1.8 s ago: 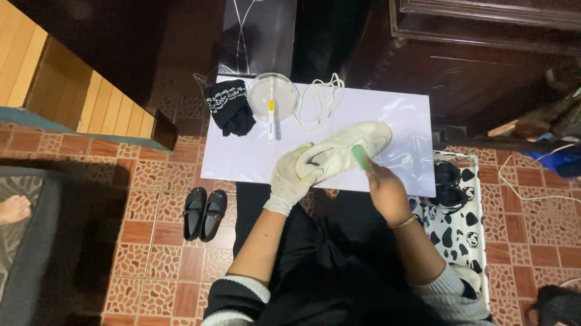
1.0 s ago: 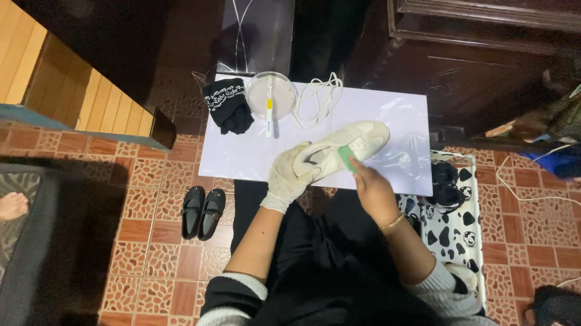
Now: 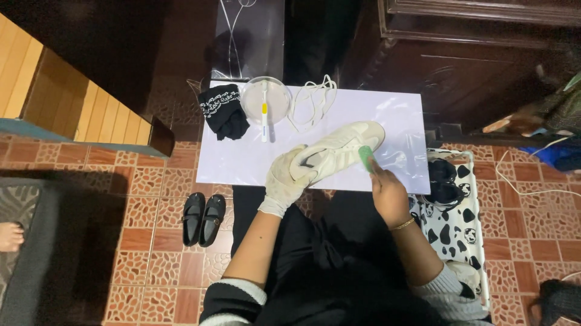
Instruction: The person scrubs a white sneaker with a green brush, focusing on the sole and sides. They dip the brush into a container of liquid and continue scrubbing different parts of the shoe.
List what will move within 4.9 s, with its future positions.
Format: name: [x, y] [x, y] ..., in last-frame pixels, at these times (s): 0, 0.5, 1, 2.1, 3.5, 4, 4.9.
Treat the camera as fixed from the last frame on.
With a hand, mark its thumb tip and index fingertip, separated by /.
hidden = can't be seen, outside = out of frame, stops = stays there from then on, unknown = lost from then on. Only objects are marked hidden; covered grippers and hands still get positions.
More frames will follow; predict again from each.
white sneaker: [335, 152] [334, 152] [334, 153] [332, 148] [342, 155] [347, 155] [337, 137]
green scrub brush: [369, 161] [372, 156] [362, 161] [346, 177] [370, 146] [375, 144] [361, 145]
left hand: [318, 175]/[303, 151] [321, 174]/[307, 150] [323, 175]/[308, 149] [325, 174]/[309, 148] [325, 186]/[312, 145] [321, 185]/[315, 151] [318, 168]/[312, 151]
right hand: [373, 175]/[371, 161] [371, 169]/[373, 164] [363, 173]/[361, 156] [358, 188]/[351, 174] [375, 160]/[371, 142] [380, 155]/[375, 137] [366, 155]/[362, 138]

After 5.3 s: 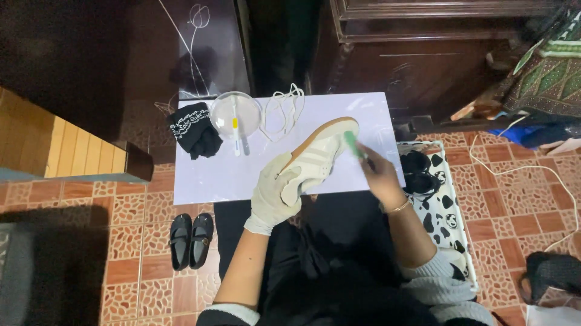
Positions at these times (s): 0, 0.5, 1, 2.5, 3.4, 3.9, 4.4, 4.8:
green scrub brush: [356, 148] [340, 158] [340, 151] [338, 150] [347, 148] [348, 145] [350, 149] [356, 147]
left hand: [298, 193]/[297, 172] [298, 192]/[300, 172] [300, 202]/[304, 182] [296, 195]/[305, 181] [297, 192]/[304, 180] [299, 193]/[304, 178] [299, 189]/[304, 178] [298, 185]/[300, 172]
right hand: [361, 157]/[357, 142] [345, 171]/[340, 153] [345, 162]/[342, 146] [347, 164]/[341, 148] [353, 162]/[348, 145] [351, 158]/[348, 139] [354, 162]/[350, 142] [359, 158]/[358, 140]

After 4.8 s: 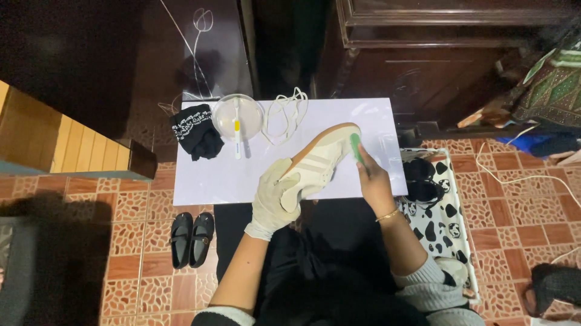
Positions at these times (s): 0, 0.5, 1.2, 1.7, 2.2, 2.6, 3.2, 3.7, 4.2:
white sneaker: [317, 163] [316, 157] [314, 158] [313, 158] [315, 157] [313, 157] [313, 160] [311, 168] [299, 172]
green scrub brush: [358, 150] [349, 145] [344, 157] [332, 168] [349, 164] [340, 168] [340, 151] [319, 148] [250, 115]
right hand: [360, 162]/[360, 143] [352, 160]/[351, 141] [344, 170]/[344, 150] [337, 179]/[333, 159] [355, 174]/[350, 158] [347, 182]/[342, 165] [345, 162]/[340, 144] [333, 160]/[328, 146] [266, 119]/[261, 116]

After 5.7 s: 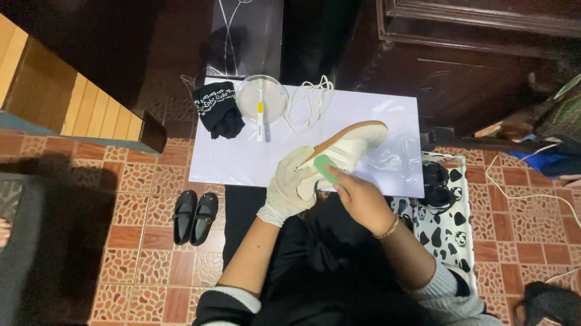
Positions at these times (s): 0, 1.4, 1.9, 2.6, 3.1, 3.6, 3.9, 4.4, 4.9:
white sneaker: [340, 153] [335, 158] [339, 163] [336, 172] [338, 166] [340, 164] [338, 162] stops
green scrub brush: [329, 172] [357, 149] [369, 144] [336, 164] [352, 166] [365, 159] [352, 169] [364, 166] [355, 141]
left hand: [317, 180]/[320, 169] [318, 185]/[287, 150] [319, 181]/[299, 153] [319, 188]/[303, 158] [316, 185]/[300, 155] [317, 185]/[301, 158] [318, 182]/[300, 154] stops
right hand: [331, 184]/[325, 167] [360, 165]/[358, 144] [372, 160]/[371, 141] [343, 178]/[339, 158] [358, 181]/[350, 156] [369, 172]/[367, 151] [358, 185]/[356, 160] [366, 177]/[366, 155] [363, 158]/[358, 136]

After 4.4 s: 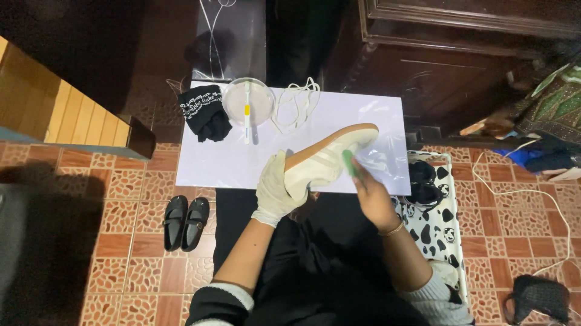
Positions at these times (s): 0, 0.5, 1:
green scrub brush: [350, 165] [340, 141] [325, 136]
right hand: [352, 176]/[352, 154] [348, 157]/[344, 136] [349, 162]/[332, 127]

